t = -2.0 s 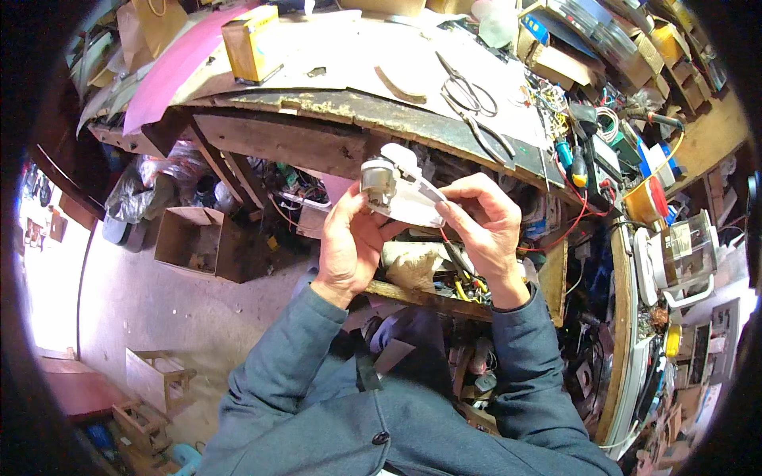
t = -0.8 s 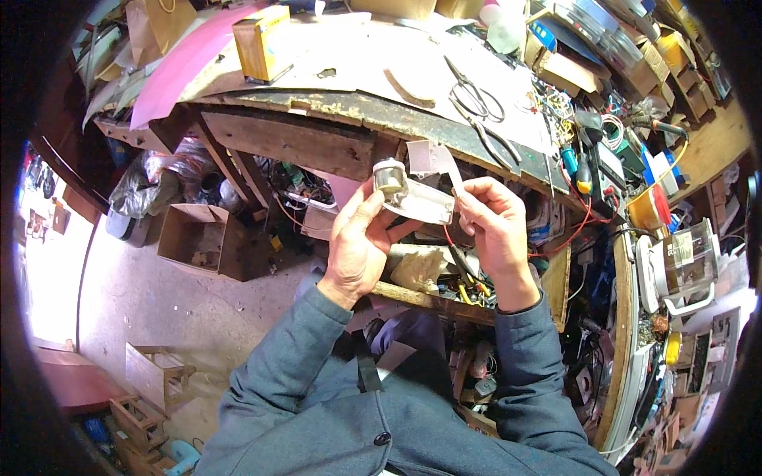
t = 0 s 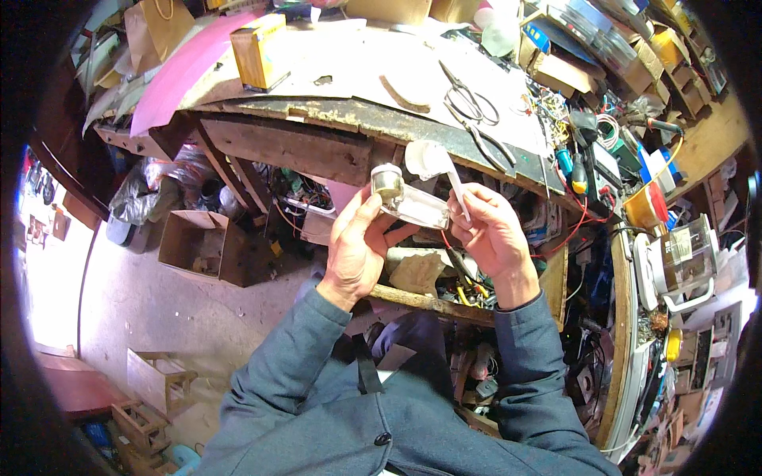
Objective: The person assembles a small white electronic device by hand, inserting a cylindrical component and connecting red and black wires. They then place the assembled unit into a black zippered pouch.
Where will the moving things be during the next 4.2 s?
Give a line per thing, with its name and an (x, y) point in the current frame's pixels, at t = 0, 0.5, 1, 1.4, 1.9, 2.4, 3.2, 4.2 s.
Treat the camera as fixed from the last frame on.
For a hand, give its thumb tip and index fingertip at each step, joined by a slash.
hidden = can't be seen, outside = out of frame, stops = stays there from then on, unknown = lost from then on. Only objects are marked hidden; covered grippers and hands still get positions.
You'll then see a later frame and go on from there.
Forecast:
white plastic cover with curved end: (437, 165) (418, 176) (404, 194) (402, 194) (413, 179) (441, 167) (440, 175) (409, 198)
right hand: (469, 195)/(455, 195) (449, 216)/(454, 210) (434, 232)/(432, 221) (431, 232)/(429, 221) (445, 218)/(450, 205) (463, 200)/(453, 187) (457, 210)/(451, 201) (432, 229)/(433, 215)

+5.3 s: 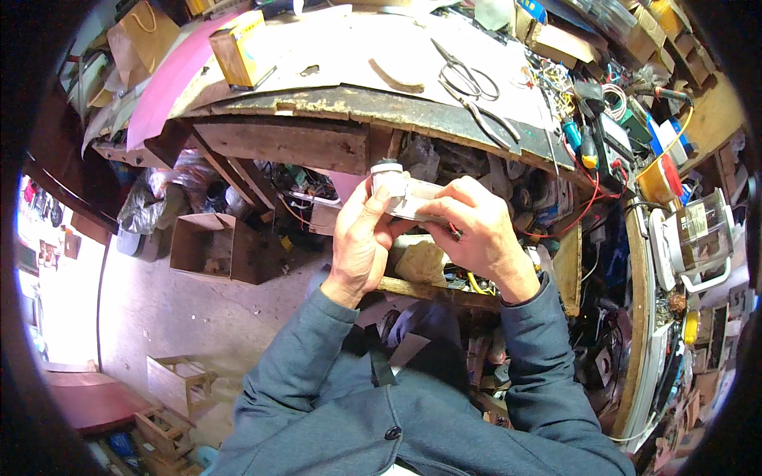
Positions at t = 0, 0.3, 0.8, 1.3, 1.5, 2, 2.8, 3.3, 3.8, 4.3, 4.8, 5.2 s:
white plastic cover with curved end: (399, 194) (396, 197) (389, 202) (390, 202) (388, 202) (389, 206) (398, 205) (404, 203) (480, 150) (486, 149) (480, 158) (476, 160)
left hand: (380, 186)/(396, 170) (373, 189)/(388, 169) (372, 207)/(381, 172) (367, 198)/(380, 171) (366, 194)/(384, 170) (373, 194)/(381, 173) (372, 188)/(390, 173) (369, 184)/(399, 179) (369, 184)/(393, 178) (370, 186)/(393, 176) (376, 187)/(391, 179) (386, 191)/(399, 178)
right hand: (431, 223)/(427, 210) (431, 223)/(432, 211) (431, 225)/(433, 214) (429, 224)/(433, 215) (428, 223)/(431, 213) (425, 228)/(426, 211) (429, 225)/(421, 194) (434, 225)/(422, 191) (497, 168)/(479, 171) (501, 165)/(463, 156) (481, 172)/(463, 167) (475, 176)/(458, 172)

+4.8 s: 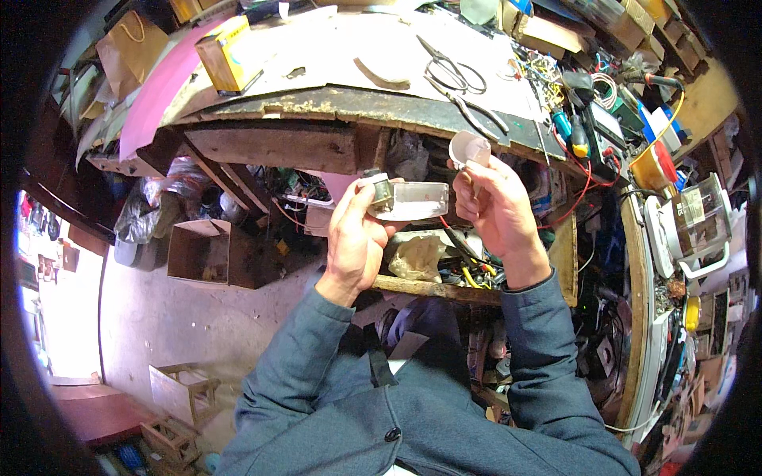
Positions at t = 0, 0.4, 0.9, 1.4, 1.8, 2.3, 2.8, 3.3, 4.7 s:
right hand: (471, 166)/(453, 162) (465, 170)/(448, 167) (464, 175)/(453, 177) (460, 176)/(444, 173) (460, 177)/(445, 175) (462, 177)/(445, 174) (462, 174)/(441, 174) (462, 168)/(442, 174) (465, 170)/(455, 178)

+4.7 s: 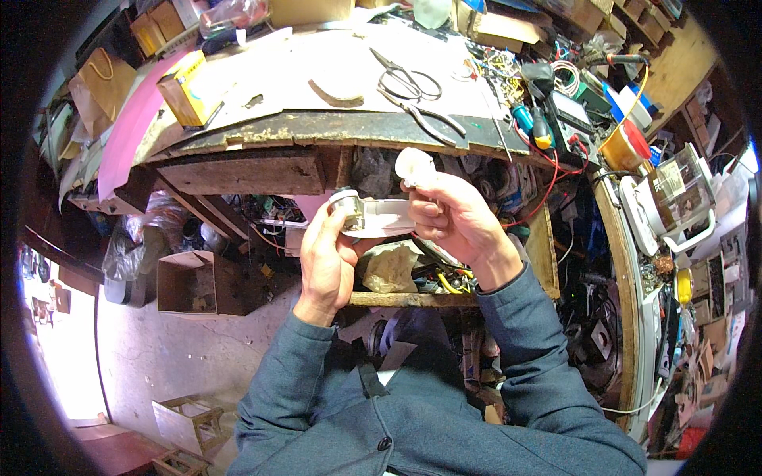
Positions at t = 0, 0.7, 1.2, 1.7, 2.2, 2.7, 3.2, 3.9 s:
white plastic cover with curved end: (416, 169) (409, 184) (411, 186) (390, 196) (381, 199) (379, 199) (371, 204) (372, 208)
left hand: (340, 209)/(353, 194) (341, 209)/(355, 194) (343, 209)/(359, 195) (343, 207)/(360, 193) (348, 205)/(363, 190) (359, 207)/(372, 193) (356, 209)/(367, 190) (344, 206)/(361, 188)
right hand: (424, 179)/(415, 188) (409, 201)/(404, 200) (408, 202)/(404, 192) (404, 206)/(403, 187) (399, 211)/(398, 192) (398, 212)/(398, 193) (383, 224)/(387, 190) (379, 230)/(385, 192)

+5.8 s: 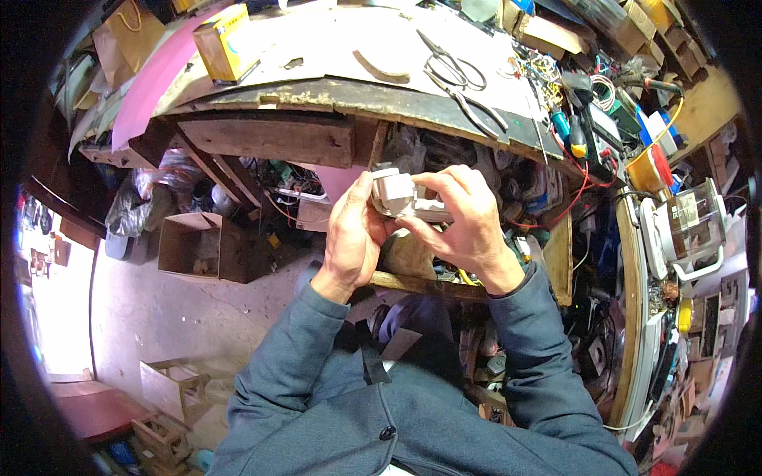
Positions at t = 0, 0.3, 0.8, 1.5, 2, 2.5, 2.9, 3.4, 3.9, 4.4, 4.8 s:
white device housing with cylindrical motor: (411, 208) (408, 204) (412, 199) (379, 183) (381, 181) (388, 185) (387, 186) (384, 181) (383, 181) (391, 192) (405, 194)
white plastic cover with curved end: (400, 193) (407, 186) (463, 145) (415, 197) (415, 199) (410, 205) (410, 205) (410, 198) (412, 198) (424, 188) (445, 164)
left hand: (364, 177)/(393, 173) (361, 172)/(393, 169) (366, 175)/(392, 172) (396, 190)/(393, 173) (391, 188)/(390, 173) (395, 193)/(392, 172) (396, 197)/(390, 172) (397, 190)/(391, 173) (395, 190)/(391, 172) (374, 179)/(385, 166) (363, 180)/(383, 166)
right hand: (407, 217)/(422, 182) (412, 209)/(426, 171) (482, 153)/(440, 152) (439, 191)/(404, 202) (436, 188)/(402, 211) (427, 196)/(401, 222) (425, 195)/(396, 212) (432, 190)/(399, 197) (431, 192)/(403, 205) (448, 184)/(417, 202) (448, 186)/(445, 170)

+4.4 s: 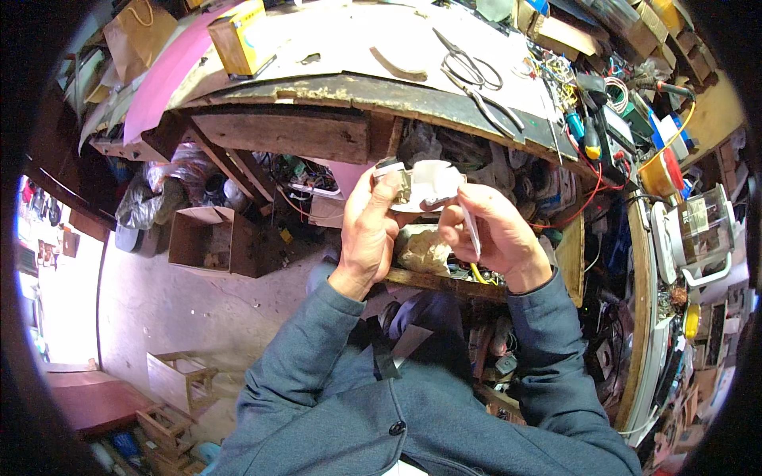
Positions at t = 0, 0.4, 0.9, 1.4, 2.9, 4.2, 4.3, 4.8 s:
white device housing with cylindrical motor: (407, 189) (420, 191) (422, 191) (423, 191) (423, 200) (412, 202) stops
white plastic cover with curved end: (441, 186) (461, 162) (456, 163) (445, 163) (410, 183) (400, 189) (400, 190) (395, 194)
left hand: (391, 176)/(401, 163) (379, 177)/(399, 163) (385, 176)/(403, 165) (385, 177)/(403, 164) (397, 177)/(409, 165) (359, 177)/(397, 162) stops
right hand: (464, 182)/(433, 199) (464, 184)/(461, 168) (453, 188)/(460, 164) (456, 184)/(457, 159) (425, 214)/(433, 178) (426, 224)/(437, 187) (424, 225)/(437, 189) (428, 228)/(433, 203)

